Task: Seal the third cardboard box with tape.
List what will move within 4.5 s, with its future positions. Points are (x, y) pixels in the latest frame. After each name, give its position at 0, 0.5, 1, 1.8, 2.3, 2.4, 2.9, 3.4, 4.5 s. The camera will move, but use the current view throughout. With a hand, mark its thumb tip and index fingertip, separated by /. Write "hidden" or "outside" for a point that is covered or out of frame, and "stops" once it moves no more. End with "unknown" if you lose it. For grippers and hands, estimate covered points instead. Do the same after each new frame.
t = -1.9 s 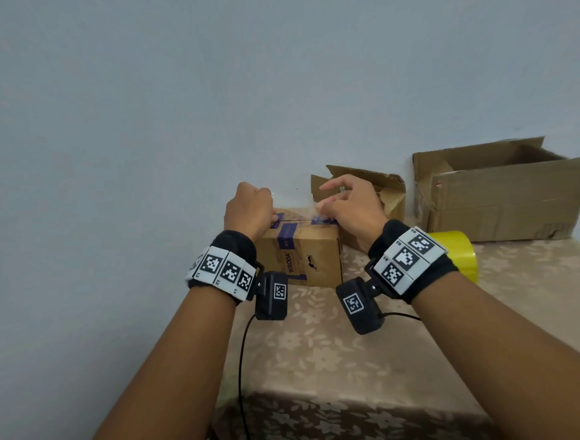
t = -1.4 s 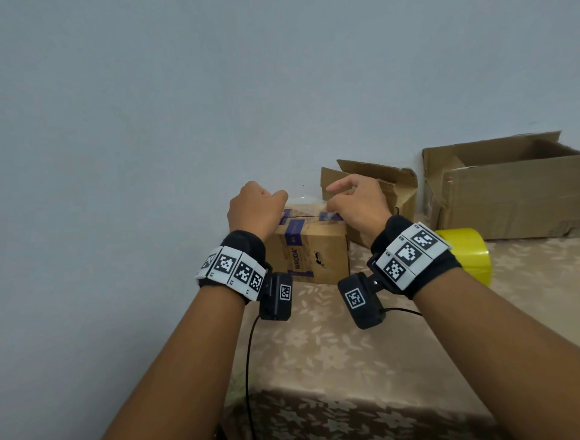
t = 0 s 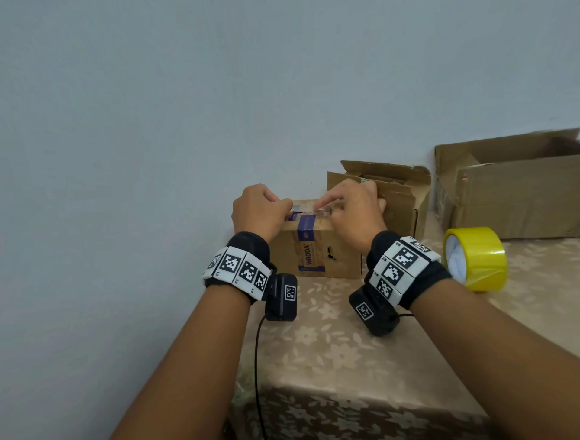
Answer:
small cardboard box with blue tape: (316, 239) (316, 239) (316, 239) (317, 238) (315, 237) (316, 237) (310, 237) (306, 235) (306, 221)
left hand: (285, 200)/(280, 204) (284, 203)/(279, 206) (278, 209)/(277, 191) (288, 202)/(284, 179) (276, 197)/(265, 174) (276, 200)/(270, 176) (227, 187)/(254, 190) (262, 191)/(264, 203) (260, 183)/(266, 203)
right hand: (330, 205)/(314, 206) (317, 207)/(304, 200) (314, 214)/(318, 193) (338, 200)/(322, 197) (351, 198)/(336, 191) (351, 191)/(337, 190) (352, 189)/(338, 208) (344, 186)/(334, 213) (347, 218)/(348, 179)

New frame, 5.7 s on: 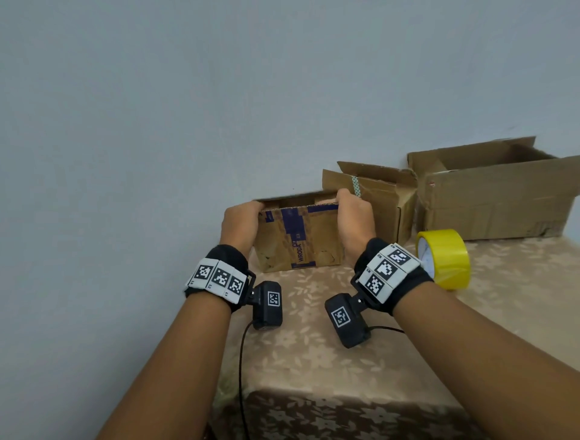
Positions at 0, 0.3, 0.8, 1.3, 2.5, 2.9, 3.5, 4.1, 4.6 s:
small cardboard box with blue tape: (298, 231) (297, 232) (297, 230) (296, 229) (315, 225) (323, 221) (292, 219) (282, 212) (293, 200)
medium cardboard box with green patterned tape: (372, 202) (372, 202) (372, 202) (372, 202) (381, 188) (382, 187) (376, 193) stops
left hand: (262, 202)/(271, 211) (278, 201)/(280, 211) (270, 205)/(287, 212) (271, 200)/(279, 203) (253, 193)/(257, 177) (258, 193)/(261, 178) (246, 190)/(228, 189) (249, 184)/(249, 208) (287, 211)/(280, 211)
right hand: (341, 198)/(335, 210) (326, 198)/(314, 195) (318, 202)/(305, 215) (313, 203)/(312, 201) (352, 190)/(418, 188) (362, 185)/(401, 185) (325, 180)/(327, 185) (322, 200)/(322, 179) (329, 199)/(333, 181)

